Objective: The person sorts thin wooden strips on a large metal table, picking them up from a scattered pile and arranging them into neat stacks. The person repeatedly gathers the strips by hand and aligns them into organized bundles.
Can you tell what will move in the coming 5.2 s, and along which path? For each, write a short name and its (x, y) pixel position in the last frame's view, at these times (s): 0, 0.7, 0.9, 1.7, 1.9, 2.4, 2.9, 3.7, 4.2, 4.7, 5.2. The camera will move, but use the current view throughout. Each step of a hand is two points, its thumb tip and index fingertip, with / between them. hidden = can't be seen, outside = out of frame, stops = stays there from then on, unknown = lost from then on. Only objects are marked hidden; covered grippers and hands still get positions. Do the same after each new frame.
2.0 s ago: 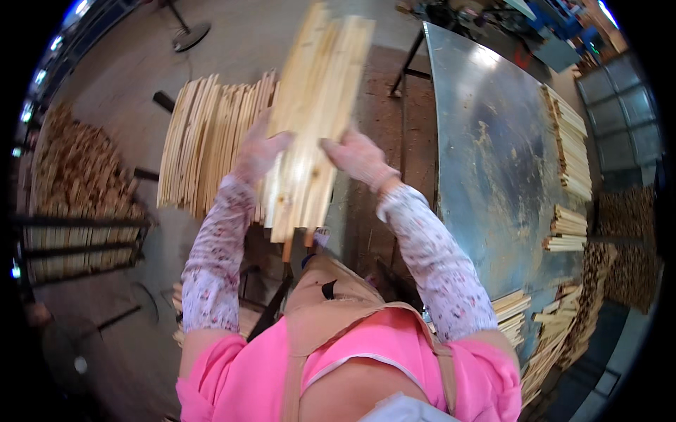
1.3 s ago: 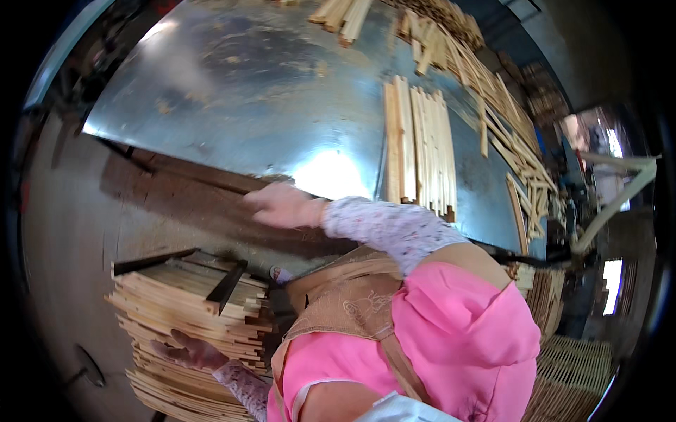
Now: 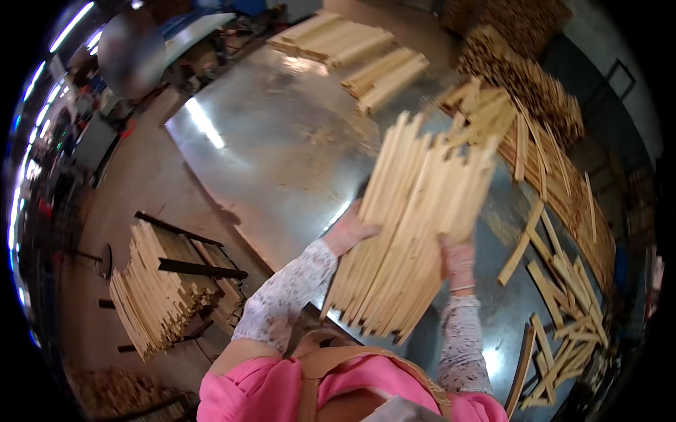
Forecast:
wide bundle of wooden strips: (410, 227) (373, 283) (368, 280) (361, 261) (364, 259) (365, 265) stops
thin tan wooden strip: hidden hidden hidden (367, 252) (370, 250) (384, 263) (371, 268) (356, 271) stops
flat wooden strip: hidden hidden hidden (513, 244) (513, 244) (513, 244) (524, 239) (462, 262) (439, 174) (467, 153) (453, 111)
flat wooden strip: hidden hidden (498, 172) (498, 172) (498, 172) (498, 172) (498, 172) (465, 199) (481, 216) (484, 233) (486, 232)
left hand: (381, 226)/(372, 199) (339, 249)/(345, 233) (328, 275)/(331, 258) (348, 290)/(329, 260) (344, 287)/(331, 264) (381, 275)/(371, 254) (366, 312)/(357, 289) (414, 296)/(408, 276) (395, 205)/(380, 191) (430, 185)/(418, 169) (442, 126)/(433, 115)
right hand: (440, 234)/(457, 219) (420, 295)/(438, 279) (401, 312)/(415, 296) (397, 194)/(403, 187) (399, 179)/(404, 173) (390, 253)/(385, 238) (514, 241)/(527, 237) (479, 223)/(484, 207) (495, 253)/(502, 235) (493, 278)/(503, 264) (494, 282)/(505, 267)

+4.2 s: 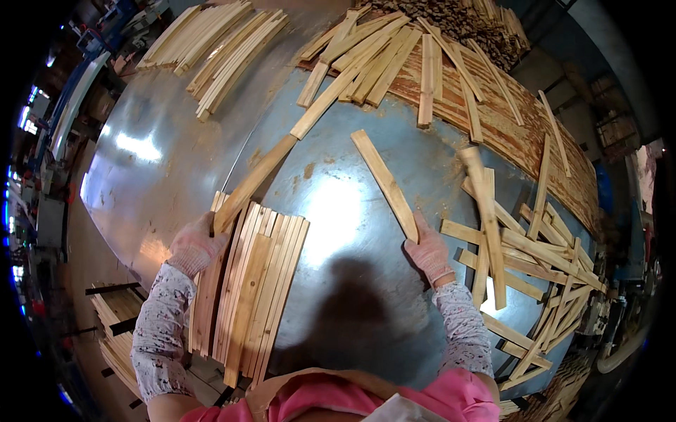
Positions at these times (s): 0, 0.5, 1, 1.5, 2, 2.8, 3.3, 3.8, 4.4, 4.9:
wide bundle of wooden strips: (245, 287) (245, 287) (245, 287) (245, 287) (245, 287) (245, 287) (245, 287) (245, 287) (245, 287) (233, 297)
flat wooden strip: (254, 185) (297, 132) (307, 66) (310, 77) (415, 117) (463, 134) (414, 238) (321, 287) (287, 297) (266, 300)
flat wooden strip: (387, 188) (394, 211) (398, 208) (486, 114) (509, 145) (513, 153) (428, 222) (329, 272) (298, 284) hidden
long wooden strip: hidden (422, 150) (422, 150) (422, 150) (422, 150) (422, 150) (422, 150) (426, 239) (329, 328) (275, 313)
left hand: (226, 234)/(216, 218) (270, 189)/(257, 170) (304, 89)/(294, 79) (313, 90)/(306, 75) (422, 123)/(411, 93) (466, 142)/(458, 119) (402, 260)/(401, 246) (319, 320)/(304, 305) (288, 342)/(274, 316) (278, 358)/(258, 335)
right hand: (410, 240)/(418, 210) (414, 271)/(428, 250) (418, 274)/(431, 253) (483, 185)/(485, 169) (510, 157)/(509, 153) (522, 198)/(529, 183) (417, 296)/(419, 286) (419, 268)/(438, 249) (324, 331)/(347, 309) (287, 291)/(298, 270)

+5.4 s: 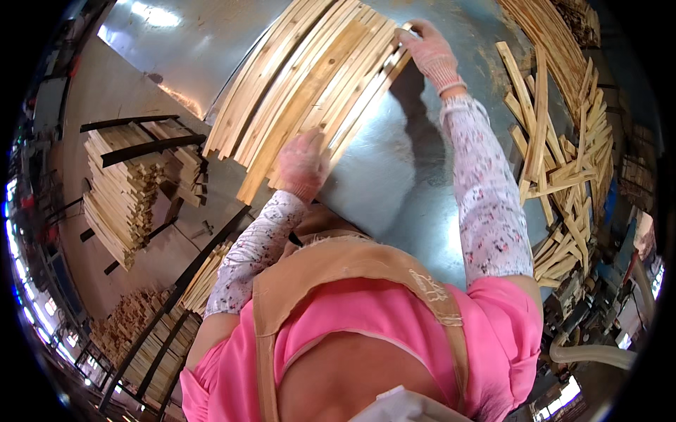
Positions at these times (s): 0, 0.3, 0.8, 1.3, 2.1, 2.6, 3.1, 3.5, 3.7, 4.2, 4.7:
long wooden strip: (364, 105) (352, 152) (354, 123) (378, 94) hidden hidden hidden hidden hidden hidden hidden
pale wooden strip: hidden hidden (536, 115) (554, 112) (375, 112) (374, 121) (374, 121) hidden hidden hidden hidden
knotty wooden strip: hidden hidden hidden (526, 113) (526, 113) (491, 139) (456, 122) (337, 101) (368, 83) stops
pale wooden strip: hidden hidden hidden (565, 160) (565, 160) (565, 160) (575, 133) (551, 153) (541, 118) (547, 117) (560, 92)
small bunch of wooden strips: hidden hidden hidden hidden hidden hidden hidden hidden (545, 152) (548, 146) (531, 144)
left hand: (334, 157)/(321, 130) (342, 102)/(351, 62) (283, 149)/(267, 116) (385, 161)/(391, 133) (343, 161)/(350, 125) (471, 164)/(467, 163) (427, 183)/(421, 170) (322, 164)/(308, 135) (462, 118)/(459, 89) (537, 126)/(541, 110) (506, 177)/(495, 153)
right hand: (394, 37)/(403, 28) (331, 79)/(331, 67) (367, 126)/(370, 117) (500, 125)/(519, 113) (334, 193)/(337, 174) (484, 169)/(491, 160) (549, 161)/(562, 155) (573, 143)/(581, 147) (523, 166)/(544, 159) (569, 177)/(586, 163) (551, 147)/(548, 141)

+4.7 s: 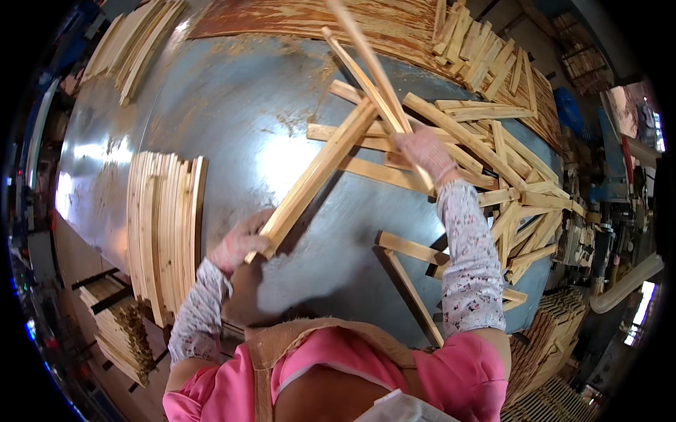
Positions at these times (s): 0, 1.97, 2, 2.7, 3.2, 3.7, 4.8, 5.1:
wide bundle of wooden strips: (164, 232) (167, 251) (167, 245) (177, 248) stops
small bunch of wooden strips: (315, 177) (189, 265) (191, 262) hidden hidden hidden hidden hidden
long wooden strip: (412, 295) (412, 295) (412, 295) (393, 298) (334, 258) (299, 261) (214, 248) hidden
pale wooden strip: hidden hidden hidden (453, 218) (424, 175) (332, 248) (222, 265) hidden
left hand: (273, 245)/(287, 215) (166, 299)/(147, 280) (163, 301)/(143, 282) (388, 298)/(388, 290) (338, 267)/(330, 252) (323, 264)/(312, 246) (225, 292)/(212, 276) (318, 291)/(309, 269)
right hand: (394, 139)/(397, 132) (199, 296)/(216, 270) (198, 298)/(211, 272) (405, 268)/(420, 249) (412, 205)/(429, 194) (337, 273)/(338, 262) (397, 260)/(406, 233) (462, 276)/(464, 247)

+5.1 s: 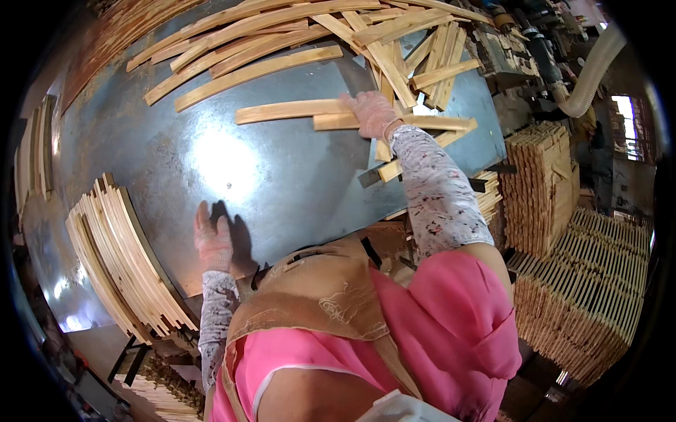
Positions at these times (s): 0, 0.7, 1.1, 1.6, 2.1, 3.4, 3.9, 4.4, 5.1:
long wooden strip: (301, 109) (162, 153) (136, 217) (160, 137) (169, 52) hidden hidden hidden hidden
flat wooden strip: (396, 122) (220, 191) (192, 243) (145, 252) hidden hidden hidden hidden hidden
tan wooden strip: hidden hidden hidden hidden hidden (172, 154) (172, 154) (222, 171) (150, 225)
short wooden strip: hidden hidden hidden hidden hidden (300, 64) (321, 64) (361, 104) (293, 181)
left hand: (222, 218)/(204, 202) (203, 211)/(210, 203) (181, 270)/(185, 258) (215, 218)/(210, 206) (263, 189)/(259, 180) (180, 284)/(161, 282) (195, 214)/(168, 201) (251, 202)/(236, 187) (242, 212)/(221, 174)
right hand: (365, 124)/(346, 96) (206, 161)/(205, 170) (180, 228)/(186, 213) (183, 185)/(181, 178) (369, 63)/(390, 45) (280, 80)/(311, 60) (321, 98)/(339, 82) (266, 197)/(261, 188) (346, 190)/(331, 169)

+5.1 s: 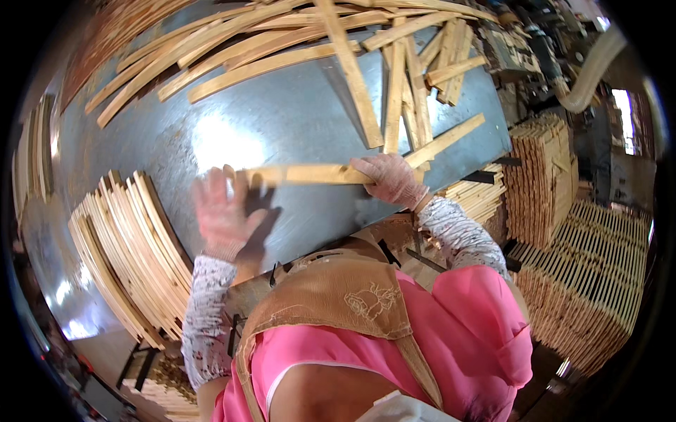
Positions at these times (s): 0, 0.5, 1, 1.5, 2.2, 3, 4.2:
short wooden strip: (317, 174) (452, 148) (488, 213) (487, 198) hidden hidden hidden
flat wooden strip: hidden (358, 100) (358, 100) (311, 117) (244, 165) (162, 27) (179, 201)
left hand: (263, 207)/(240, 169) (398, 206)/(397, 173) (333, 145)/(325, 126) (277, 120)/(252, 116) (247, 241)/(223, 215) (208, 78)/(179, 71) (232, 201)/(233, 204)
right hand: (367, 182)/(353, 162) (395, 182)/(389, 176) (468, 221)/(465, 224) (486, 202)/(491, 200) (382, 211)/(385, 182) (297, 12)/(305, 1) (246, 43)/(250, 62)

